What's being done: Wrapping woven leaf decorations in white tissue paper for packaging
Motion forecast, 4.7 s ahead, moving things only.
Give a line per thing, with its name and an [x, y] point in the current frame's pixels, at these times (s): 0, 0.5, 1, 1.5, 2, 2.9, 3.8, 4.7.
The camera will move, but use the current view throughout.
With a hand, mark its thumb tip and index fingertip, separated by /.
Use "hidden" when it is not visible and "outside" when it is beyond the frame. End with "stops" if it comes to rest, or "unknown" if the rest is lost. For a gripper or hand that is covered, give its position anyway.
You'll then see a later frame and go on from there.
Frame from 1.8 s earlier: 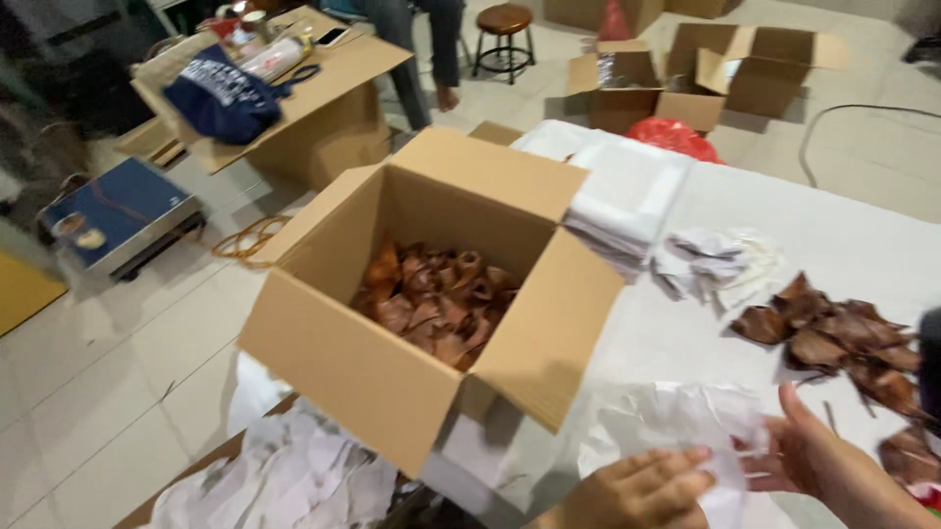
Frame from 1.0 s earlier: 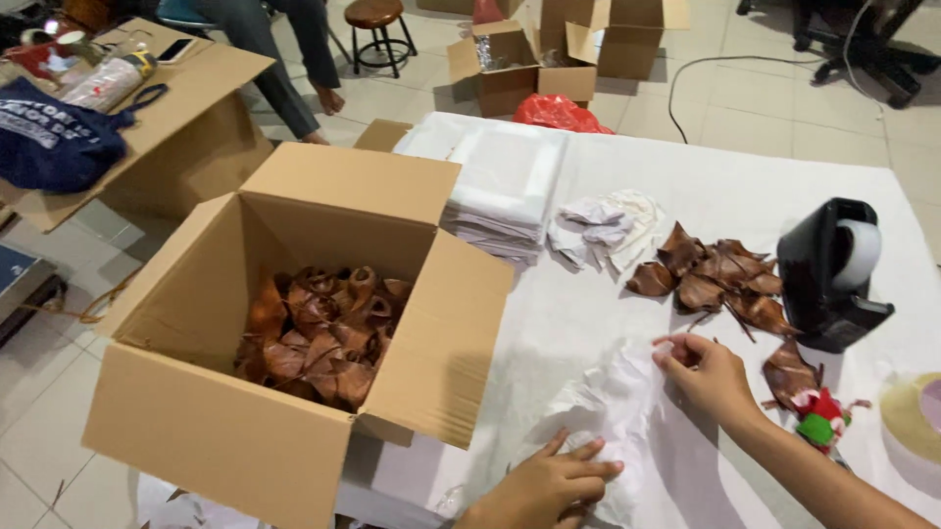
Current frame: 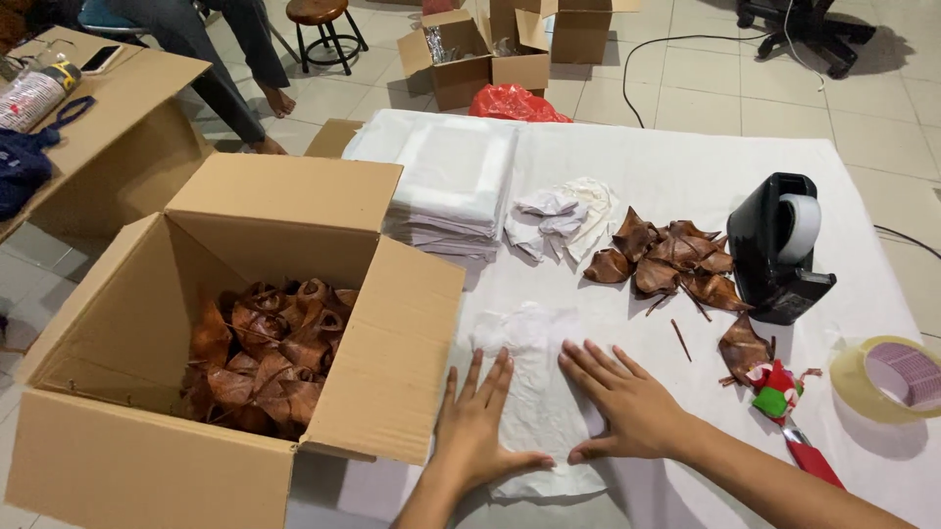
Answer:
white tissue paper sheet: [535, 397] [536, 397] [536, 383] [557, 400] stops
brown leaf decoration: [656, 276] [656, 276] [656, 276] [656, 276] [656, 274] [560, 357] [545, 383] [539, 393]
left hand: [551, 464]/[508, 360] [528, 473]/[490, 355] [541, 415]/[533, 365] [560, 440]/[532, 364] [573, 451]/[551, 370] [549, 423]/[524, 369] [553, 436]/[524, 362] [548, 445]/[532, 363]
right hand: [569, 462]/[560, 356] [574, 468]/[575, 348] [555, 454]/[562, 352] [598, 364]/[604, 327] [653, 322]/[642, 292] [591, 376]/[590, 369] [554, 409]/[549, 373] [570, 402]/[556, 396]

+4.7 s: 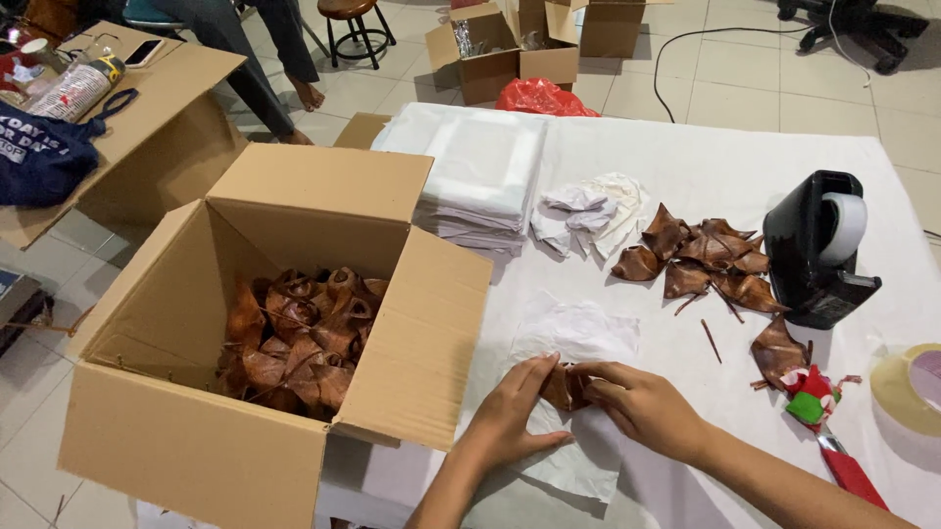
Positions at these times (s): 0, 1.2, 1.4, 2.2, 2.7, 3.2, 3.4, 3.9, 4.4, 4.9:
white tissue paper sheet: [573, 391] [573, 391] [573, 391] [576, 393] [585, 357] [581, 359] stops
left hand: [571, 438]/[557, 356] [576, 438]/[561, 363] [568, 431]/[553, 372] [576, 490]/[567, 446] [565, 424]/[563, 417] [554, 377]/[550, 370] [549, 363]/[540, 373] [548, 357]/[523, 362] [533, 351]/[508, 378] [535, 348]/[515, 370]
right hand: [594, 397]/[580, 390] [713, 346]/[721, 343] [717, 347]/[720, 349] [585, 392]/[571, 384] [599, 392]/[567, 385] [594, 392]/[588, 367] [595, 379]/[596, 374] [595, 373]/[609, 380] [603, 370]/[614, 372] [612, 371]/[588, 355]

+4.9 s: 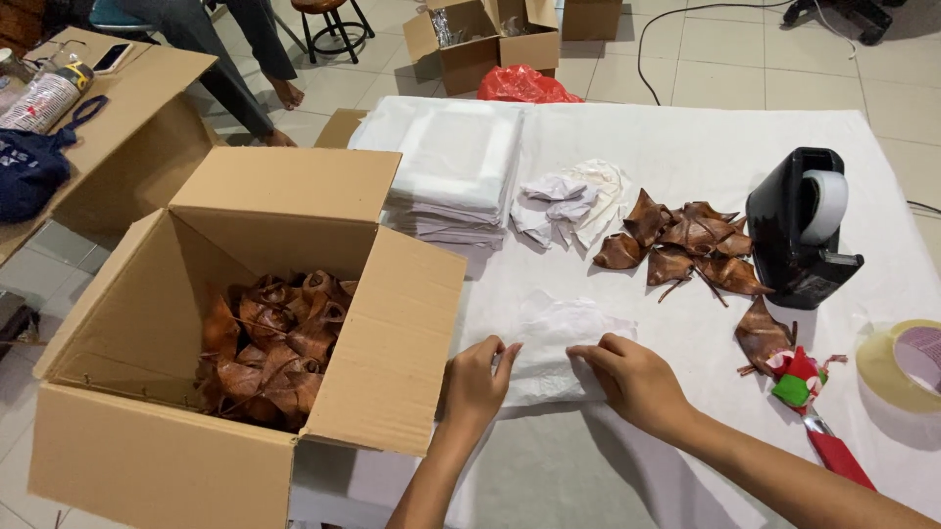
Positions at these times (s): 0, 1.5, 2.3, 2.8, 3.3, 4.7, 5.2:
left hand: [517, 344]/[498, 367] [584, 394]/[585, 356] [586, 401]/[571, 355] [581, 389]/[567, 348] [546, 370]/[557, 324] [550, 377]/[563, 331] [550, 369]/[533, 312]
right hand: [596, 363]/[572, 348] [619, 349]/[631, 362] [604, 378]/[583, 380] [597, 409]/[583, 400] [598, 398]/[585, 409] [585, 386]/[599, 385] [595, 397]/[548, 357]

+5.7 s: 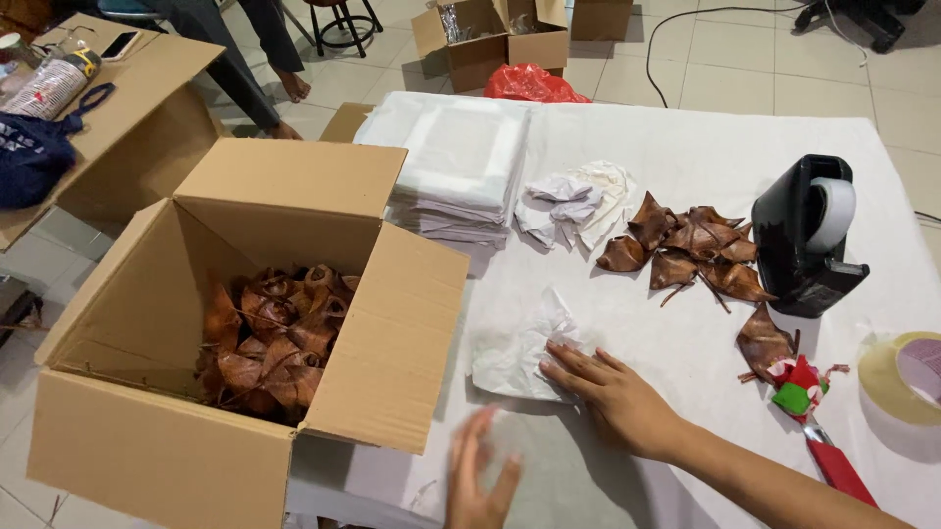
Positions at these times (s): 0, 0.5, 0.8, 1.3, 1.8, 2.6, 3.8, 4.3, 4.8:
white tissue paper sheet: [532, 356] [548, 346] [549, 338] [550, 339] [556, 342] [566, 374] [552, 369] [560, 380] [559, 383]
left hand: [513, 446]/[491, 399] [557, 396]/[525, 349] [593, 401]/[563, 349] [584, 409]/[571, 355] [574, 394]/[586, 370] [560, 397]/[572, 392] [536, 390]/[554, 387] [549, 391]/[551, 376] [560, 392]/[545, 370]
right hand: [589, 396]/[543, 365] [591, 401]/[544, 370] [579, 403]/[553, 361] [594, 396]/[574, 345] [583, 363]/[591, 299] [607, 386]/[565, 366] [578, 386]/[578, 380] [586, 377]/[581, 376] [585, 372]/[584, 369]

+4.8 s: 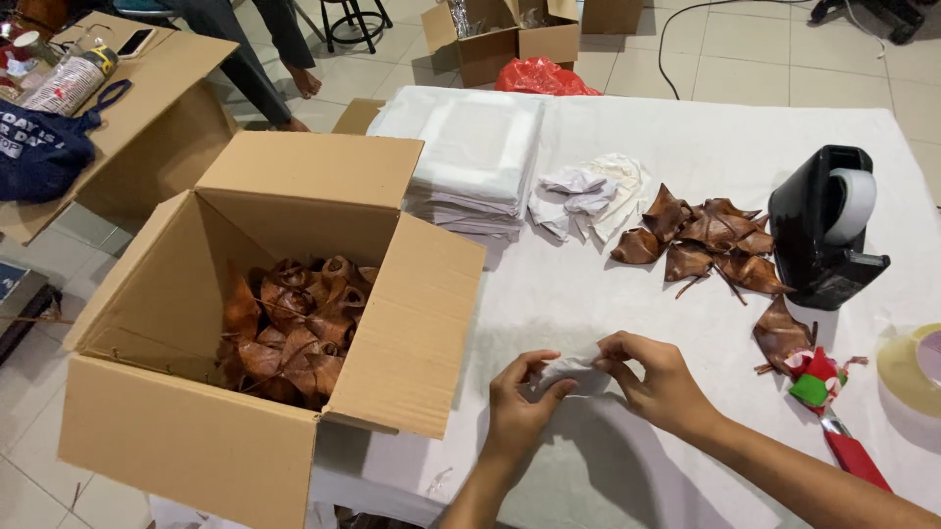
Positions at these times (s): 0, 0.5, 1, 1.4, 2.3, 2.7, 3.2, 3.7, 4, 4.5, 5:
left hand: [574, 382]/[560, 360] [575, 383]/[562, 374] [577, 382]/[567, 377] [569, 378]/[568, 354] [564, 373]/[571, 366] [556, 369]/[565, 363] [565, 371]/[570, 367] stops
right hand: [599, 362]/[598, 359] [594, 372]/[584, 340] [588, 375]/[572, 357] [586, 380]/[571, 363] [587, 382]/[571, 374] [601, 372]/[582, 391] [687, 280]/[677, 269] [892, 243]/[902, 234] [874, 234]/[892, 230] [889, 231]/[912, 236] [880, 272]/[879, 273]

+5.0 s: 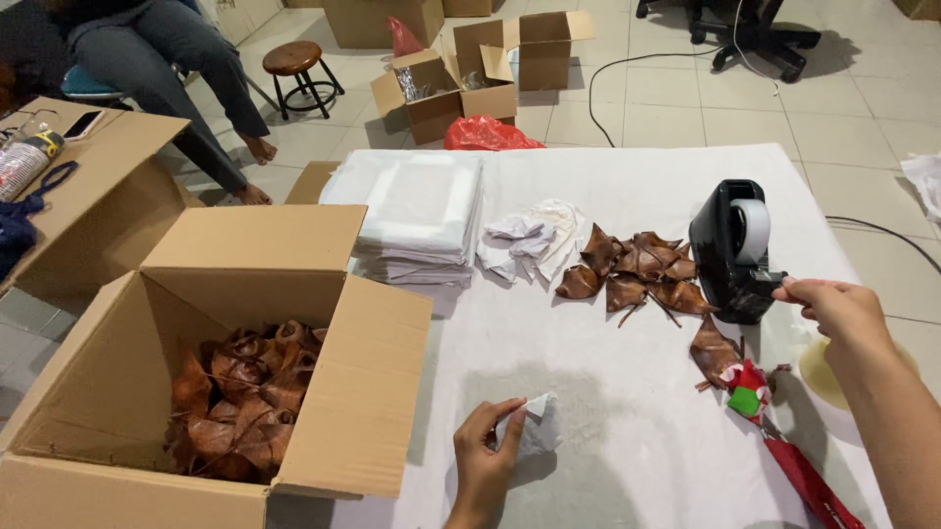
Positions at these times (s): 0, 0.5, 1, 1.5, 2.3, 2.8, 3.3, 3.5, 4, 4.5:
piece of clear tape: hidden hidden [757, 286] [654, 331] hidden hidden hidden hidden hidden hidden
left hand: [523, 411]/[529, 405] [523, 413]/[529, 406] [521, 412]/[526, 406] [526, 413]/[527, 402] [531, 421]/[528, 403] [532, 424]/[529, 404] [537, 428]/[533, 407] [537, 428]/[533, 408] [532, 425]/[531, 407] [530, 423]/[529, 407]
right hand: [785, 287]/[784, 288] [762, 286]/[770, 295] [767, 290]/[773, 300] [660, 327]/[657, 327] [545, 408]/[558, 387] [545, 412]/[561, 395] [540, 410]/[554, 398] [539, 409]/[554, 398] [541, 418]/[548, 394] [539, 421]/[549, 394]

